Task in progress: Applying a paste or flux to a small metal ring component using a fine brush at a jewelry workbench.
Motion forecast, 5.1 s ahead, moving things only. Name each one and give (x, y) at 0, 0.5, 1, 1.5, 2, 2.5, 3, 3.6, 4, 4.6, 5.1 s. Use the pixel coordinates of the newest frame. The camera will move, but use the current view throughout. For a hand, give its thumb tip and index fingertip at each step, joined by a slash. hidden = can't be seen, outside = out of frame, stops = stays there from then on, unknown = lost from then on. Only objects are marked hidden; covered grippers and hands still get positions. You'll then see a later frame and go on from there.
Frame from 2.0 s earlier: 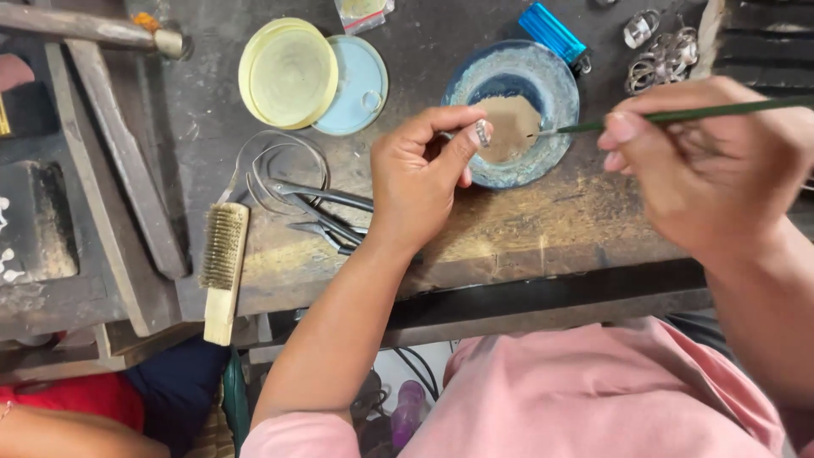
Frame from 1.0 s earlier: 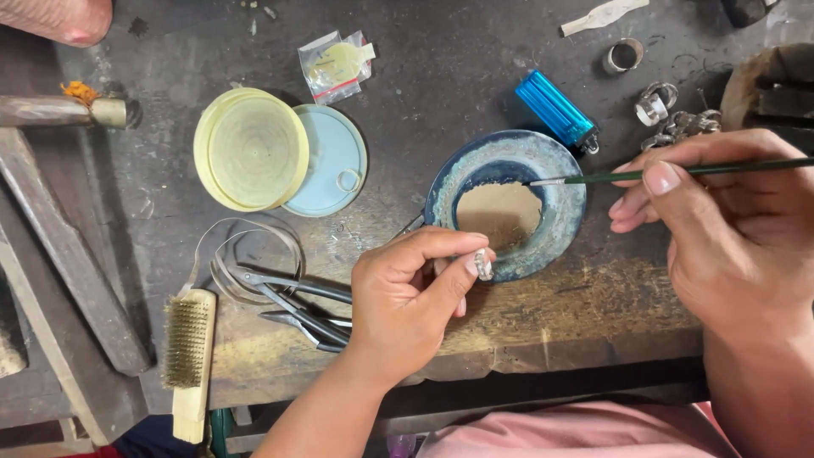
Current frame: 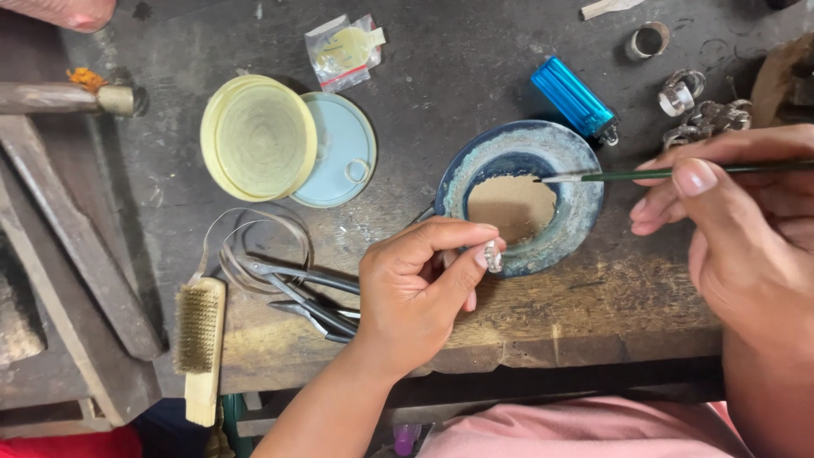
fine green-handled paintbrush: (682, 172) (659, 261) (653, 264) (650, 267) (678, 207) (667, 163) (666, 167) (667, 180) (658, 266) (645, 271) (641, 280)
left hand: (485, 253)/(493, 236) (483, 254)/(490, 237) (483, 253)/(490, 237) (483, 254)/(490, 237) (484, 253)/(488, 234) (480, 251)/(486, 237) (478, 252)/(484, 240) (475, 253)/(485, 248) (475, 247)/(477, 248) stops
right hand: (684, 159)/(677, 166) (700, 273)/(685, 245) (681, 278)/(670, 253) (683, 277)/(672, 253) (699, 203)/(680, 198) (652, 148)/(653, 154) (646, 153)/(645, 161) (671, 170)/(660, 169) (698, 279)/(689, 249) (668, 282)/(654, 264) (655, 289)/(642, 268)

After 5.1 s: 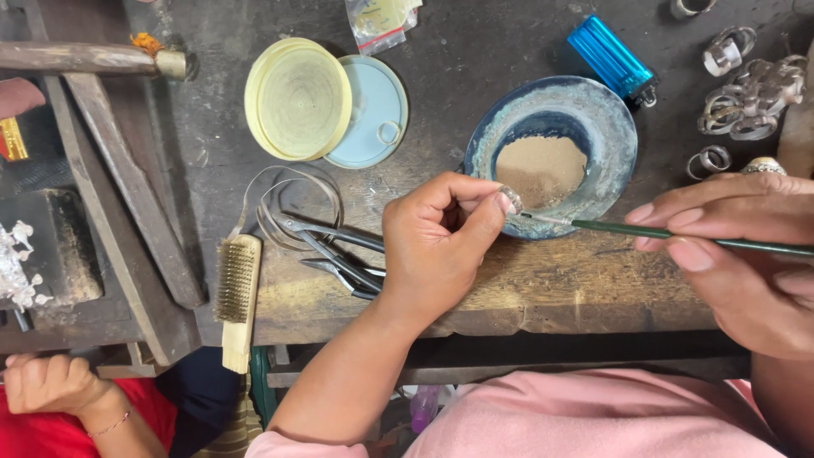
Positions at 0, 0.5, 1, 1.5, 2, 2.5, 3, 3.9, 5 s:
small patterned silver ring: (510, 200) (513, 204) (481, 169) (475, 173) (482, 180) (476, 176) (477, 178) (486, 171) (490, 176)
fine green-handled paintbrush: (672, 234) (741, 156) (713, 148) (687, 141) (706, 112) (692, 113) (699, 115) (643, 208) (696, 125)
left hand: (503, 200)/(503, 197) (496, 193)/(501, 193) (472, 166)/(470, 171) (469, 167)/(464, 177) (472, 171)/(465, 184) (467, 170)/(462, 184) (469, 171)/(461, 187) (475, 172)/(464, 187) (482, 175)/(489, 171)
right hand: (686, 242)/(673, 222) (686, 150)/(694, 154) (665, 211)/(673, 201) (693, 109)/(678, 156) (705, 84)/(703, 103) (689, 79)/(682, 113) (697, 86)/(681, 127) (673, 221)/(658, 207) (702, 109)/(684, 121)

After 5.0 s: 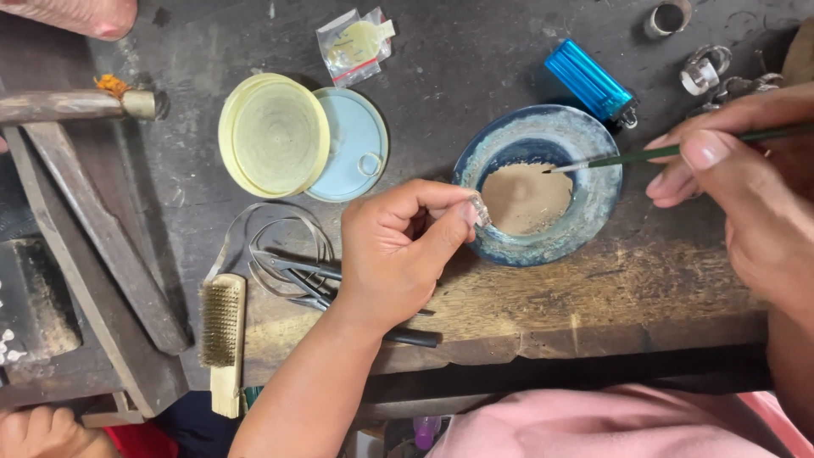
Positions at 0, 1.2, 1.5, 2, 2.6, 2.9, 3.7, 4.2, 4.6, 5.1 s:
fine green-handled paintbrush: (684, 149) (642, 209) (633, 215) (633, 216) (632, 221) (634, 226) (678, 134) (665, 135) (662, 157) (637, 228)
left hand: (469, 210)/(477, 204) (469, 206)/(482, 194) (469, 208)/(482, 196) (470, 209)/(483, 198) (469, 208)/(482, 201) (468, 209)/(477, 210) (461, 215)/(458, 231) (461, 212)/(458, 229) (460, 212)/(452, 234) (465, 210)/(462, 228)
right hand: (690, 135)/(672, 143) (682, 221)/(639, 207) (666, 229)/(634, 202) (670, 229)/(639, 210) (665, 231)/(641, 216) (665, 235)/(647, 220) (682, 123)/(673, 123) (663, 123)/(651, 127) (705, 148)/(681, 149) (678, 234)/(659, 216)

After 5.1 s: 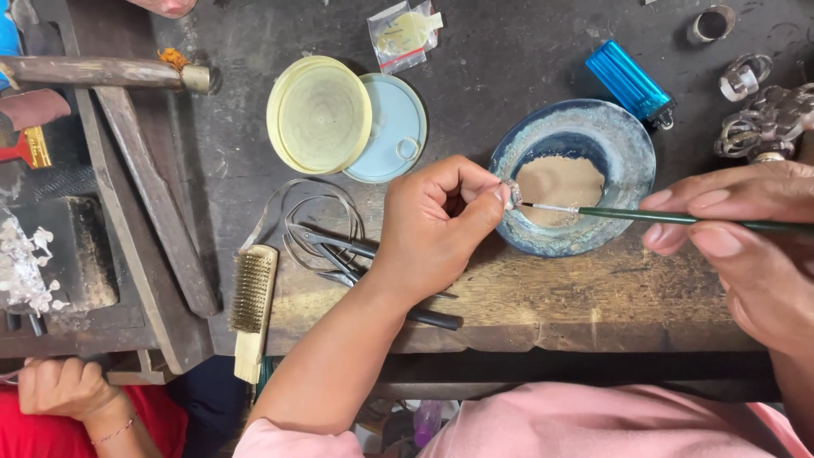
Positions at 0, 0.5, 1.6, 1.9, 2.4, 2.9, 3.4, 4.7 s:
fine green-handled paintbrush: (672, 218) (668, 219) (689, 195) (695, 189) (685, 129) (688, 136) (669, 203) (679, 136)
right hand: (712, 224)/(694, 207) (699, 226)/(681, 213) (788, 222)/(772, 235) (725, 161)/(687, 207) (694, 117)/(690, 117) (701, 125)/(694, 122) (714, 209)/(686, 191) (671, 119)/(661, 129)

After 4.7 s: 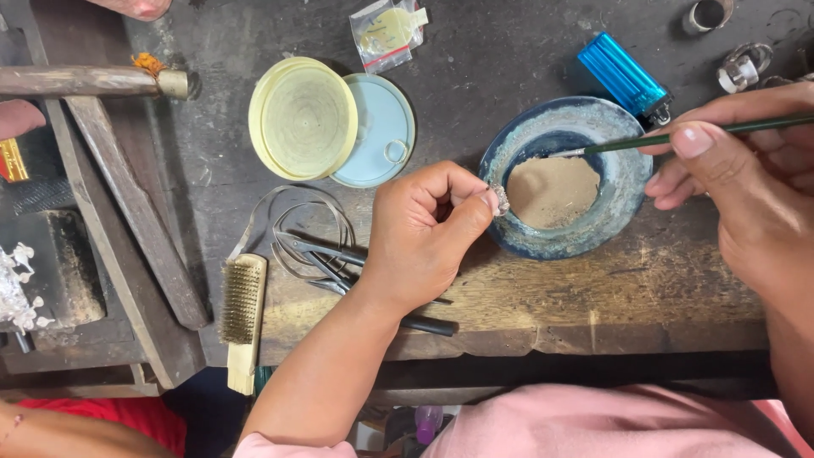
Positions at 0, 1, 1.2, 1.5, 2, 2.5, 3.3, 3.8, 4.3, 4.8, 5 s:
fine green-handled paintbrush: (680, 136) (663, 219) (654, 227) (650, 221) (650, 223) (679, 183) (690, 148) (680, 146) (683, 158) (646, 224) (644, 222)
left hand: (492, 196)/(485, 218) (484, 195)/(470, 221) (484, 197)/(467, 222) (484, 194)/(467, 222) (482, 195)/(469, 221) (482, 195)/(471, 217) (495, 189)/(488, 183) (487, 179)/(483, 179) (481, 179)/(478, 183) stops
right hand: (671, 118)/(661, 128) (711, 232)/(689, 211) (693, 236)/(676, 219) (681, 233)/(663, 214) (685, 235)/(671, 216) (731, 182)/(694, 187) (708, 134)/(698, 131) (674, 130)/(670, 129) (712, 153)/(692, 151) (670, 235)/(660, 217) (662, 231)/(652, 212)

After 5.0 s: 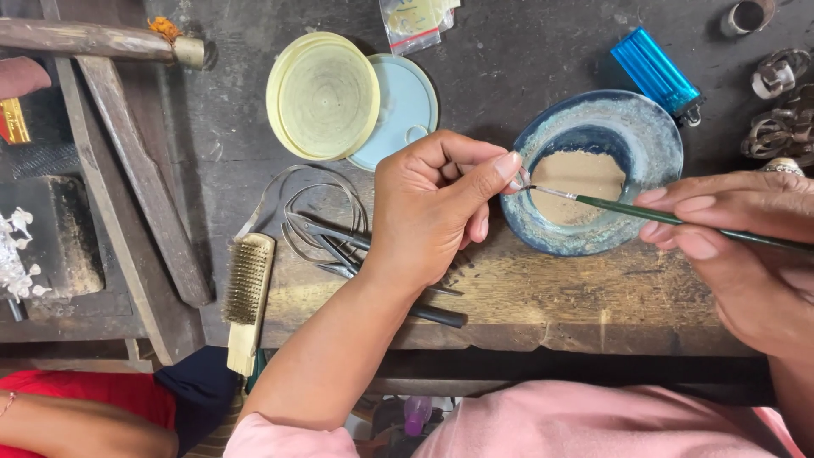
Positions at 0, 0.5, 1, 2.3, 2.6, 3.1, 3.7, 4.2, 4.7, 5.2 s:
small patterned silver ring: (520, 179) (520, 180) (520, 179) (527, 181) (524, 180) (520, 185) (530, 196) (531, 196) (536, 196) (541, 191)
fine green-handled paintbrush: (675, 220) (665, 238) (664, 237) (736, 204) (729, 207) (726, 204) (706, 212) (728, 212) (736, 202) (742, 201)
left hand: (511, 160)/(509, 165) (511, 161)/(509, 165) (511, 162)/(509, 167) (528, 178)/(526, 161) (523, 180)/(525, 160) (528, 183)/(531, 162) (531, 192)/(542, 171) (542, 195)/(544, 177) (538, 187)/(542, 176) (541, 189)/(536, 174)
right hand: (694, 230)/(685, 211) (674, 252)/(666, 224) (669, 247)/(666, 229) (745, 196)/(711, 210) (744, 200)/(713, 206) (748, 196)/(711, 219) (765, 224)/(740, 190) (800, 220)/(772, 191) (808, 204)/(775, 182) outside/(765, 200)

